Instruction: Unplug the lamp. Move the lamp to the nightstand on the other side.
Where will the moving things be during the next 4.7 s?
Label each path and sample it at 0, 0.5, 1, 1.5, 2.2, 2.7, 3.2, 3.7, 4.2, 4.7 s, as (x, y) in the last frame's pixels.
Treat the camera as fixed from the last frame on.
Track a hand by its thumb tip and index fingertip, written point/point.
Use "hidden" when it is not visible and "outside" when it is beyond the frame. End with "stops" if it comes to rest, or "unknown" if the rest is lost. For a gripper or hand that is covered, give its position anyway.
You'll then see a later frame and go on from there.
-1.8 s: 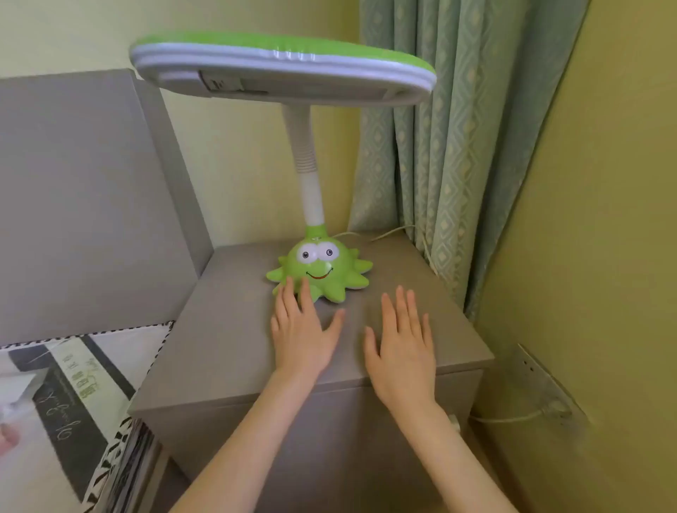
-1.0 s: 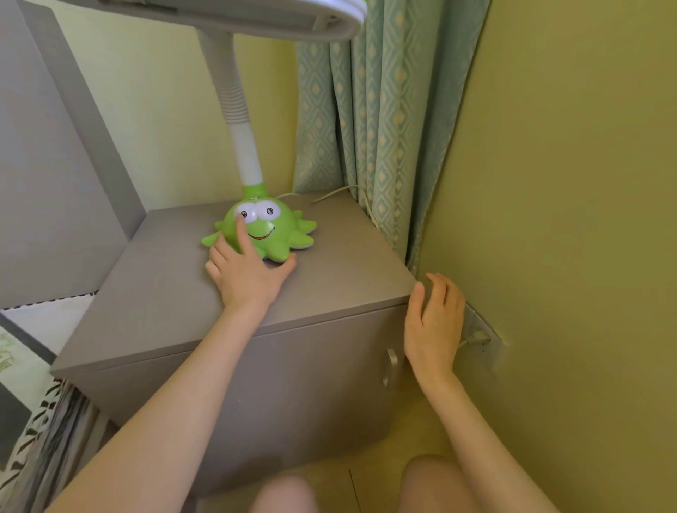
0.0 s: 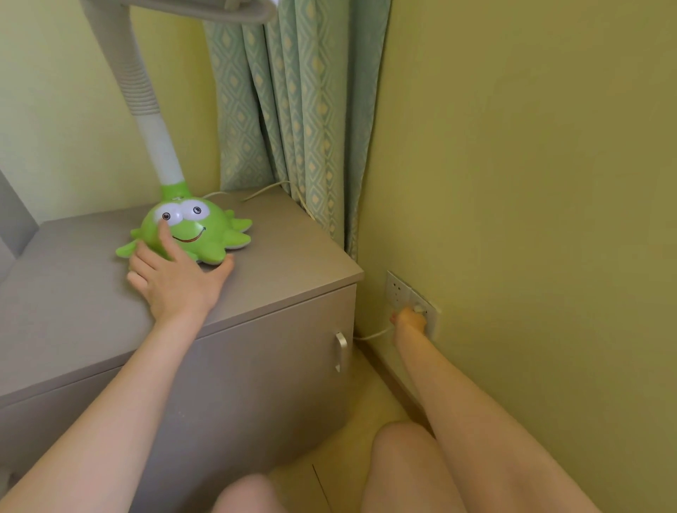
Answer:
green and white desk lamp: (158, 143) (158, 143) (158, 143) (158, 143) (158, 143) (158, 143) (158, 143) (162, 139) (165, 144) outside
white lamp plug with cord: (418, 311) (419, 312) (418, 310) (419, 311) (401, 299) (324, 171) (194, 147) (160, 76) (165, 77) outside
left hand: (231, 258)/(159, 223) (232, 258)/(157, 226) (230, 256)/(156, 224) (231, 255)/(159, 223) (231, 256)/(157, 228) (236, 254)/(158, 230) (170, 225)/(127, 224) (225, 241)/(139, 217) (219, 240)/(138, 212) (195, 86)/(56, 63)
right hand: (410, 308)/(399, 315) (409, 310)/(402, 311) (416, 311)/(400, 312) (416, 310)/(401, 310) (398, 296)/(386, 296) (317, 172)/(318, 189) (149, 164)/(181, 158) (109, 78)/(141, 84) (119, 81)/(145, 91) outside

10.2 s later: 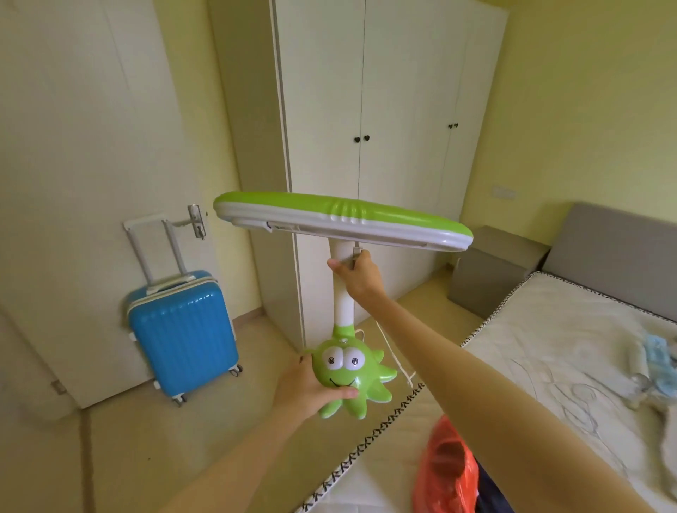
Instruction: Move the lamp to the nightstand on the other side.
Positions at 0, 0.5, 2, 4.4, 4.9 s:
green and white desk lamp: (343, 299) (329, 233) (470, 173) (508, 223) (509, 221)
white lamp plug with cord: (357, 252) (345, 204) (486, 164) (517, 216) (519, 215)
left hand: (363, 390)/(331, 355) (329, 288)/(316, 274) (460, 203)/(457, 200) unknown
right hand: (329, 259)/(348, 266) (325, 207)/(339, 215) (475, 161)/(480, 168) (514, 217)/(517, 219) (514, 217)/(517, 217)

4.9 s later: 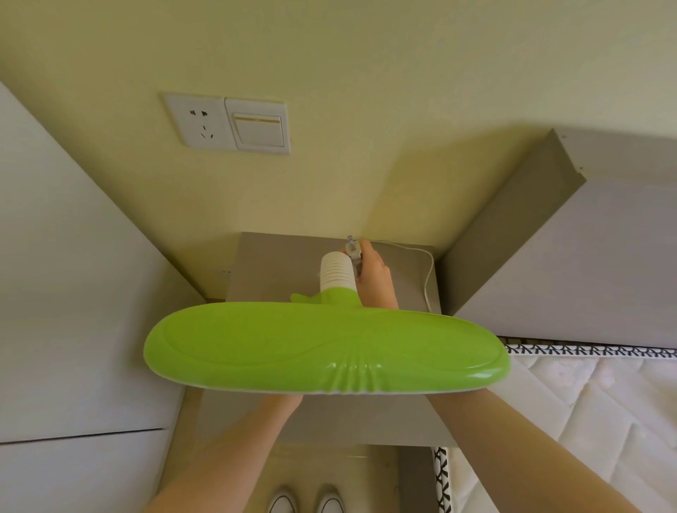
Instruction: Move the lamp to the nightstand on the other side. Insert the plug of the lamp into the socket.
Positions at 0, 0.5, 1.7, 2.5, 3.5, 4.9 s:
green and white desk lamp: (338, 315) (323, 323) stops
white lamp plug with cord: (352, 250) (404, 257) (227, 119) (197, 131) (200, 124) (200, 120)
right hand: (340, 265)/(349, 263) (390, 272)/(389, 255) (212, 125)/(232, 135) (196, 131)/(184, 144) (201, 126)/(184, 137) (202, 125)/(187, 129)

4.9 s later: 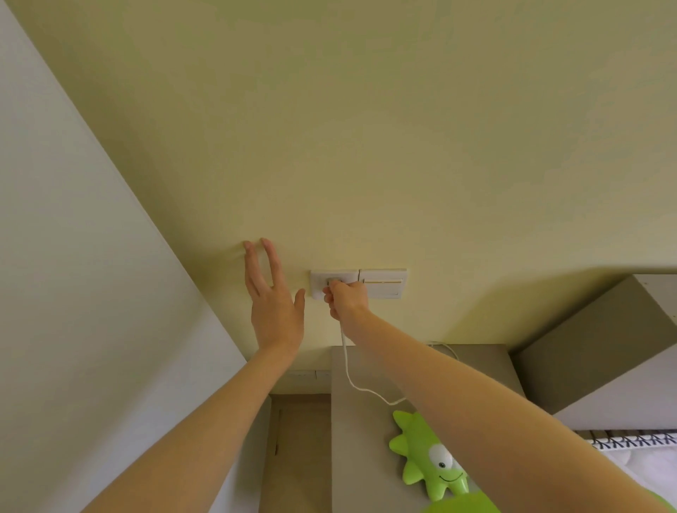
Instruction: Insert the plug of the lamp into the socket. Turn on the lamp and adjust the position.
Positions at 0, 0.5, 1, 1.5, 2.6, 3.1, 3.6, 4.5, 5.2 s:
left hand: (302, 289)/(266, 240) (297, 329)/(265, 284) (369, 485)/(345, 428) outside (416, 458)/(403, 431) (415, 461)/(408, 436) (411, 455)/(408, 426) stops
right hand: (335, 287)/(324, 292) (349, 299)/(350, 313) (534, 391)/(521, 387) outside (448, 460)/(446, 434) (449, 466)/(447, 440) (449, 462)/(448, 440) (451, 465)/(447, 446) (449, 467)/(448, 439)

